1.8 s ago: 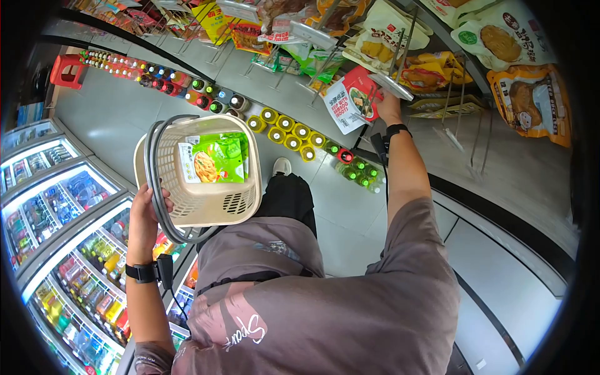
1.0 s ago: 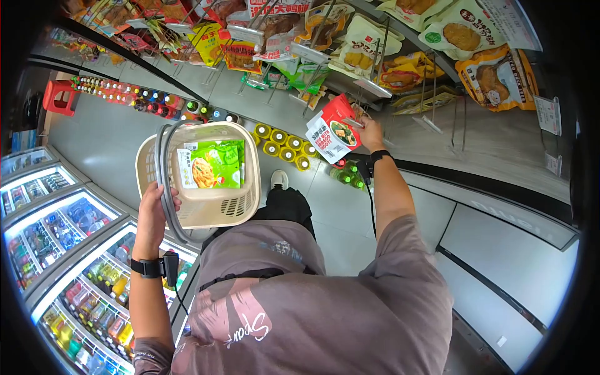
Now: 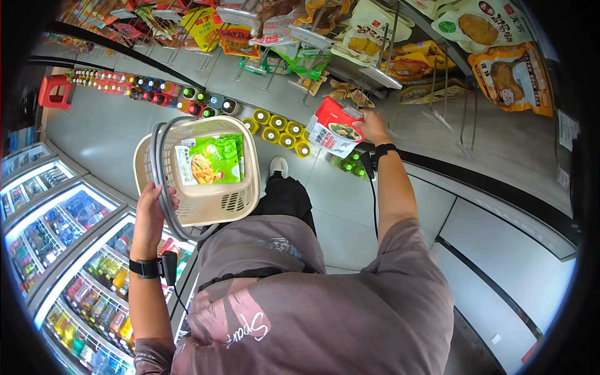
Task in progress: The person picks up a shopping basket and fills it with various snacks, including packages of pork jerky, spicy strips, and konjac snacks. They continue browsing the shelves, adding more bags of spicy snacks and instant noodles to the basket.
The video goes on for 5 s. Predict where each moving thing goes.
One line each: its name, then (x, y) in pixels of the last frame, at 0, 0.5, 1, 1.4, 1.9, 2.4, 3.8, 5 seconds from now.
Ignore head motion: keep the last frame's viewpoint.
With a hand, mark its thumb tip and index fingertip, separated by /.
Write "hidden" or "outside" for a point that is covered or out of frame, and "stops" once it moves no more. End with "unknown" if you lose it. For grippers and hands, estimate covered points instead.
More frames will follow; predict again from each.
beige shopping basket with grey handles: (198, 172) (192, 172) (169, 174) (149, 176) (121, 176) (112, 180) (113, 208) (85, 205)
green snack packet with yellow food picture: (211, 160) (205, 159) (178, 168) (156, 173) (112, 162) (102, 166) (126, 212) hidden
bunch of red and white snack packets: (336, 128) (332, 139) (320, 182) (185, 218) (145, 199) (134, 181) (138, 155) (157, 153)
left hand: (156, 185)/(166, 181) (155, 182)/(165, 175) (149, 173)/(161, 170) (144, 167)/(158, 167) (117, 171)/(133, 160) (115, 177)/(115, 163) (117, 222)/(117, 192) (88, 217)/(89, 184)
right hand: (356, 123)/(359, 112) (352, 139)/(357, 133) (348, 182)/(353, 178) (229, 258)/(232, 252) (161, 205)/(168, 200) (142, 176)/(146, 169) (154, 147)/(163, 127) (176, 173)/(191, 172)

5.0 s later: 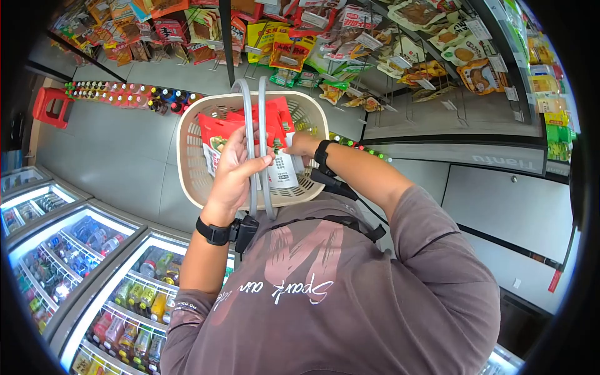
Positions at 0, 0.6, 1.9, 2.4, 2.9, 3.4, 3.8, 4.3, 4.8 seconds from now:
beige shopping basket with grey handles: (253, 150) (255, 139) (267, 141) (278, 141) (282, 133) (273, 127) (266, 127) (250, 130) (237, 134)
bunch of red and white snack packets: (253, 137) (260, 119) (269, 130) (279, 130) (286, 124) (280, 115) (274, 120) (259, 122) (211, 111)
green bamboo shoot snack packets: (344, 73) (344, 73) (345, 74) (344, 79) (343, 91) (344, 96) (350, 110) (361, 132) (270, 122)
left hand: (270, 158)/(262, 127) (266, 166)/(261, 132) (239, 173)/(227, 171) (250, 170)/(240, 167) (246, 156)/(239, 152) (241, 136)/(241, 135) (227, 133)/(231, 133) (222, 126)/(227, 128) (217, 123)/(224, 123)
right hand: (281, 152)/(290, 153) (271, 155)/(262, 138) (358, 72)/(366, 62) (362, 71)/(363, 71) (359, 91)/(361, 91) (365, 98)/(364, 97) (365, 107)/(366, 106) (385, 125)/(387, 125) (304, 113)/(309, 115)

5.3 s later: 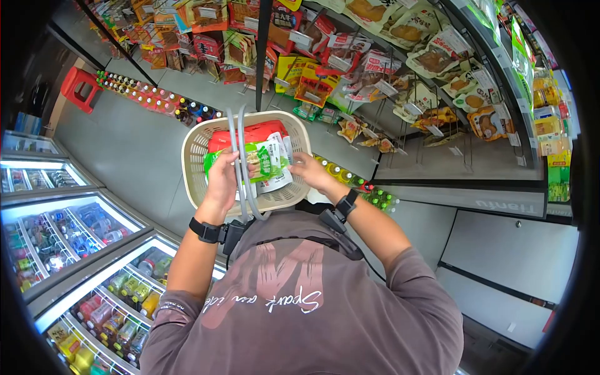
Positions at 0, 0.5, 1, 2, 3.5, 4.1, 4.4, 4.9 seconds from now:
beige shopping basket with grey handles: (247, 162) (255, 159) (256, 147) (266, 140) (250, 148) (235, 153) (227, 152) (208, 155)
bunch of red and white snack packets: (251, 136) (259, 137) (254, 122) (263, 117) (253, 123) (238, 128) (230, 128) (213, 126)
green bamboo shoot snack packets: (251, 162) (263, 159) (259, 143) (269, 137) (255, 146) (238, 151) (233, 152) (182, 158)
bunch of white and light green snack packets: (349, 101) (349, 101) (346, 101) (340, 102) (341, 130) (330, 143) (294, 127) (234, 159)
left hand: (233, 153)/(244, 151) (222, 155)/(229, 156) (216, 158)/(220, 157) (230, 149)/(234, 150) (217, 150)/(222, 151) (215, 145)/(223, 148) (214, 140)/(223, 144) (205, 142)/(215, 143)
right hand: (291, 162)/(297, 151) (363, 134)/(360, 131) (358, 108)/(362, 107) (352, 109)/(352, 106) (349, 130)/(350, 128) (351, 143)/(351, 141) (331, 127)/(330, 132) (244, 146)/(242, 144)

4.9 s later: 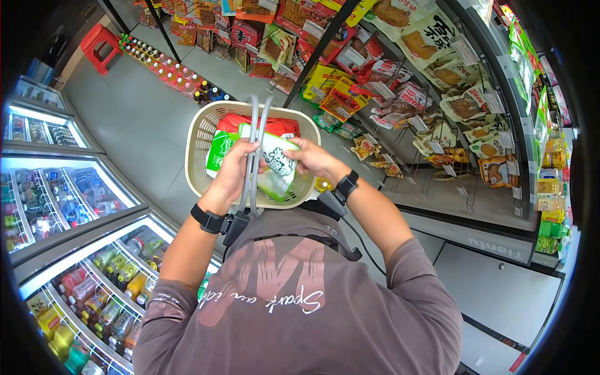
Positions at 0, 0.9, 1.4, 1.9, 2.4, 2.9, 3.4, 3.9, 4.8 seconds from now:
beige shopping basket with grey handles: (251, 155) (250, 149) (250, 134) (241, 140) (246, 134) (244, 130) (235, 135) (224, 143) (207, 144)
bunch of red and white snack packets: (262, 127) (263, 120) (250, 108) (238, 116) (245, 109) (248, 101) (245, 106) (233, 111) (186, 115)
green bamboo shoot snack packets: (221, 152) (224, 136) hidden hidden hidden hidden hidden hidden hidden
bunch of white and light green snack packets: (272, 163) (256, 151) (251, 131) (243, 139) (247, 133) (248, 128) (241, 134) (231, 142) hidden
yellow and red spicy snack packets: (344, 99) (344, 99) (344, 99) (340, 99) (339, 104) (334, 115) (325, 141) (332, 138) (229, 139)
left hand: (253, 142)/(260, 144) (225, 140)/(235, 145) (212, 142)/(215, 147) (206, 154)/(211, 156) (210, 144)/(215, 146) (209, 135)/(214, 138) (201, 132)/(210, 138) (203, 129)/(216, 133) (192, 117)/(206, 122)
right hand: (282, 151)/(278, 148) (356, 131)/(353, 129) (351, 107)/(352, 103) (356, 102)/(359, 95) (352, 104)/(354, 104) (346, 120)/(348, 119) (339, 138)/(340, 135) (360, 135)/(360, 132) (242, 135)/(235, 124)

